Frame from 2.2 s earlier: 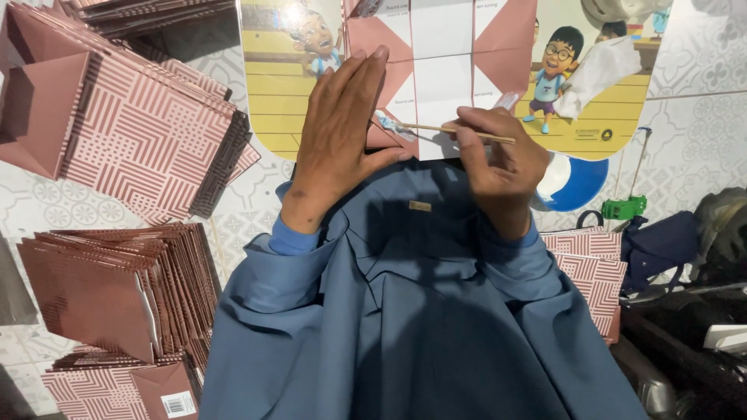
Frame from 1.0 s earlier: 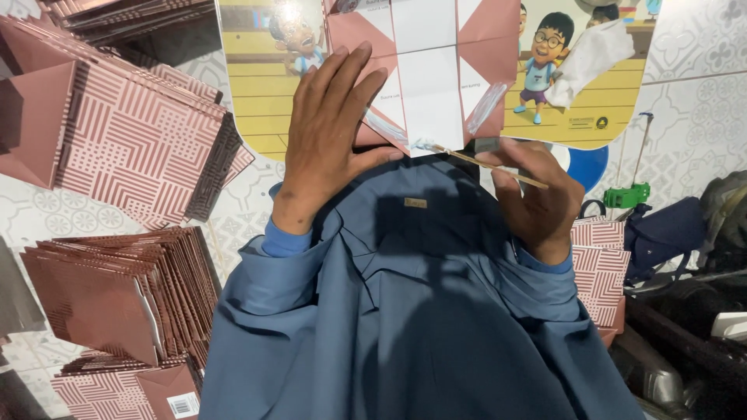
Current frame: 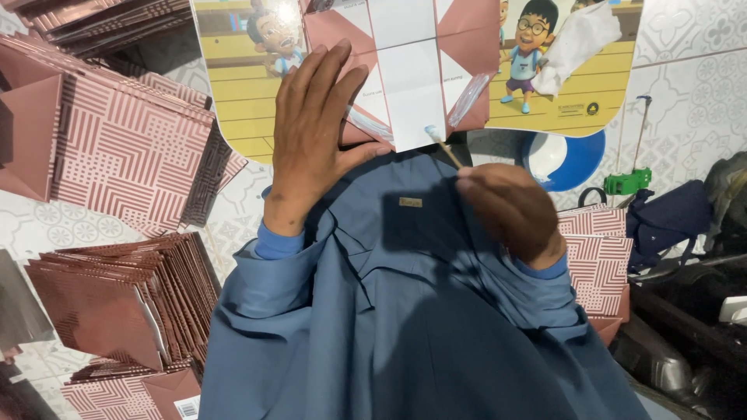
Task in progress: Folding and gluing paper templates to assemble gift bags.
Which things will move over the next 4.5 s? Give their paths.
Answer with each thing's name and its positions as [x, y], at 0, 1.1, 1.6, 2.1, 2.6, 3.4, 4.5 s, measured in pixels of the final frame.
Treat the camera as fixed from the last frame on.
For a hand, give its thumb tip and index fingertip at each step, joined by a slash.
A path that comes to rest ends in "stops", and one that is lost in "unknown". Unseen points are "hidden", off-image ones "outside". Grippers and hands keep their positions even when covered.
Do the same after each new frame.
wooden glue brush: [453, 156] hidden outside stops
pink patterned paper gift bag: [404, 54] [404, 38] [415, 3] [420, 7] [416, 12] [416, 17] [408, 12]
left hand: [396, 149]/[364, 69] [397, 151]/[362, 71] [356, 73]/outside [354, 56]/outside [369, 155]/[359, 39] [367, 86]/[357, 48] [409, 96]/[398, 28]
right hand: [460, 206]/[459, 190] [721, 41]/[729, 22] outside [515, 13]/outside [499, 136]/[472, 13] [453, 86]/[464, 11] [447, 107]/[448, 48]

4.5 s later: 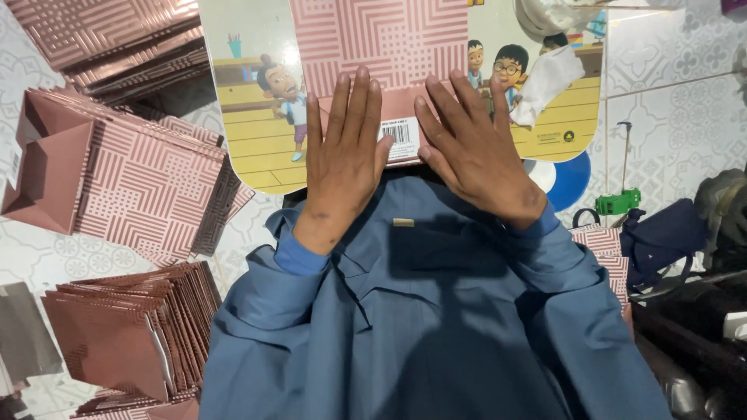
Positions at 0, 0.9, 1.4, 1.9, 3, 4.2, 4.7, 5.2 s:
left hand: [391, 138]/[375, 83] [363, 109]/[342, 58] [364, 101]/[345, 54] [387, 100]/[369, 49] [365, 106]/[338, 58] [359, 100]/[329, 60] stops
right hand: [423, 147]/[419, 97] [393, 72]/[393, 26] [388, 72]/[391, 22] [390, 74]/[391, 24] [378, 69]/[381, 21] [357, 81]/[357, 31] stops

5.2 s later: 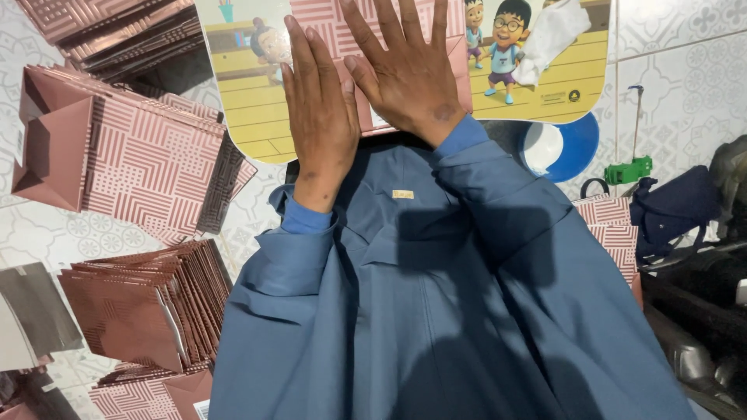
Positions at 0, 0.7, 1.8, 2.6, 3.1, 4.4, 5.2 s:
pink patterned paper gift bag: [376, 51] [374, 54] [371, 53] [332, 51] [332, 51] hidden hidden
pink patterned paper gift bag: [117, 152] [117, 152] [117, 152] [103, 194] [59, 211] [374, 46] [365, 66]
left hand: [351, 76]/[315, 33] [332, 90]/[301, 40] [308, 99]/[245, 60] [96, 251]/[58, 254] [40, 282]/outside [355, 106]/[361, 64] [326, 39]/[326, 36]
right hand: [349, 58]/[346, 2] [425, 51]/outside [419, 72]/[434, 19] [142, 188]/[114, 150] [114, 229]/[83, 191] [466, 118]/[474, 112] [421, 154]/[429, 136]

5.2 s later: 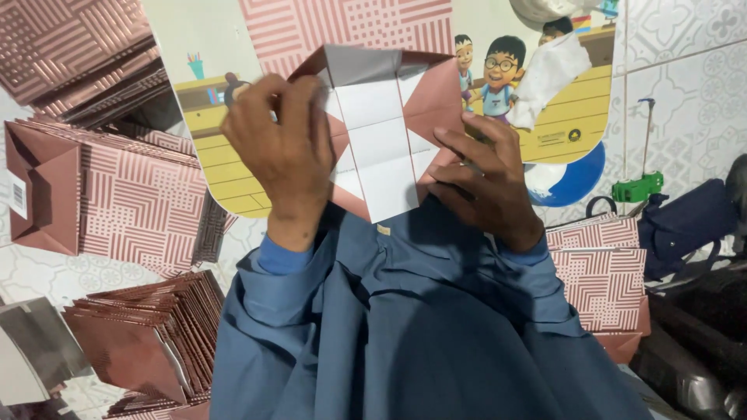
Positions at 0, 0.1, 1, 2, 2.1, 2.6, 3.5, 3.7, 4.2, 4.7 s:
wooden glue brush: hidden hidden hidden hidden hidden [634, 28] hidden hidden [378, 86] [352, 64]
pink patterned paper gift bag: [364, 87] [365, 86] [363, 63] [365, 56] [365, 57] [364, 57] [362, 63] [359, 65] [363, 77] [359, 80]
left hand: [317, 83]/[316, 82] [351, 117]/[336, 75] [434, 135]/[414, 76] [434, 136]/[414, 76] [435, 137]/[413, 77] [435, 136]/[413, 77] [431, 137]/[410, 79] [432, 137]/[410, 79] [428, 141]/[409, 85] [426, 144]/[393, 100]
right hand: [424, 185]/[432, 170] [422, 190]/[428, 171] [568, 79]/[594, 35] outside outside outside outside outside [432, 100]/[424, 92] [381, 81]/[373, 70]

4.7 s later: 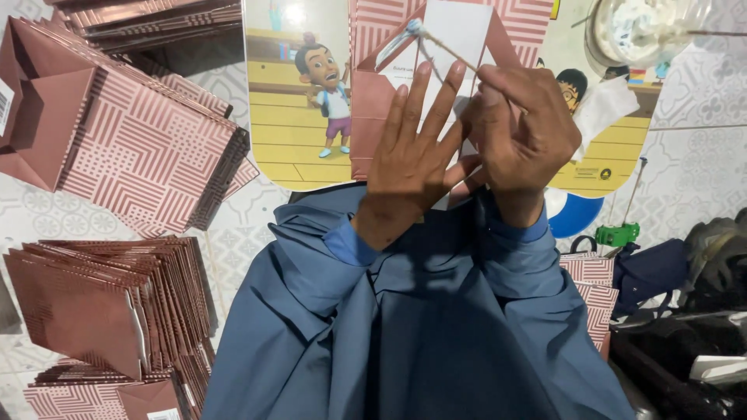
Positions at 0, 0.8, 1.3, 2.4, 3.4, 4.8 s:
wooden glue brush: [465, 62] [440, 89] [553, 58] [574, 92] [583, 125] [597, 111]
left hand: [490, 155]/[467, 106] [466, 135]/[478, 92] [487, 156]/[485, 94] stops
right hand: [486, 86]/[487, 73] [463, 116]/[458, 102] [585, 91]/[586, 78] [596, 122]/[598, 108] [598, 143]/[602, 134] [626, 125]/[623, 118]

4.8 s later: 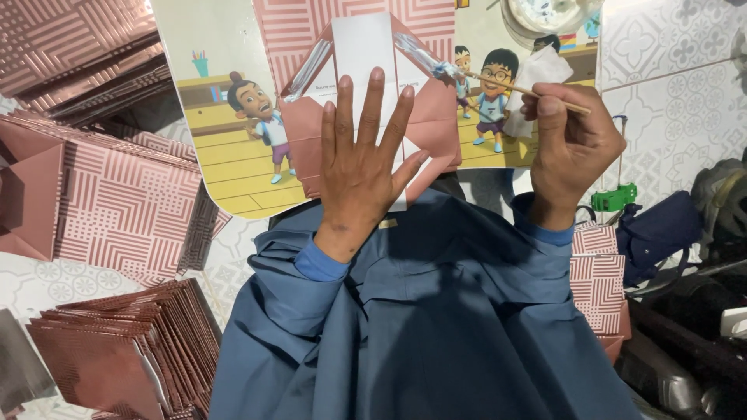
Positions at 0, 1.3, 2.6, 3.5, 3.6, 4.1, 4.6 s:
wooden glue brush: [514, 87] [589, 12] [454, 224] [471, 211] [459, 224] [455, 215] [414, 212]
pink patterned paper gift bag: [364, 84] [362, 82] [361, 115] [363, 116] [363, 116] [371, 132] [368, 137]
left hand: [430, 149]/[409, 91] [428, 151]/[405, 94] [412, 152]/[402, 99] [413, 152]/[400, 100] [414, 152]/[400, 101] [368, 145]/[369, 105] [367, 231]/[341, 142]
right hand: [543, 96]/[541, 89] [591, 7]/[591, 6] [467, 266]/[467, 243] [493, 231]/[487, 230] [484, 240]/[477, 238] [492, 232]/[485, 216] [439, 220]/[438, 208]

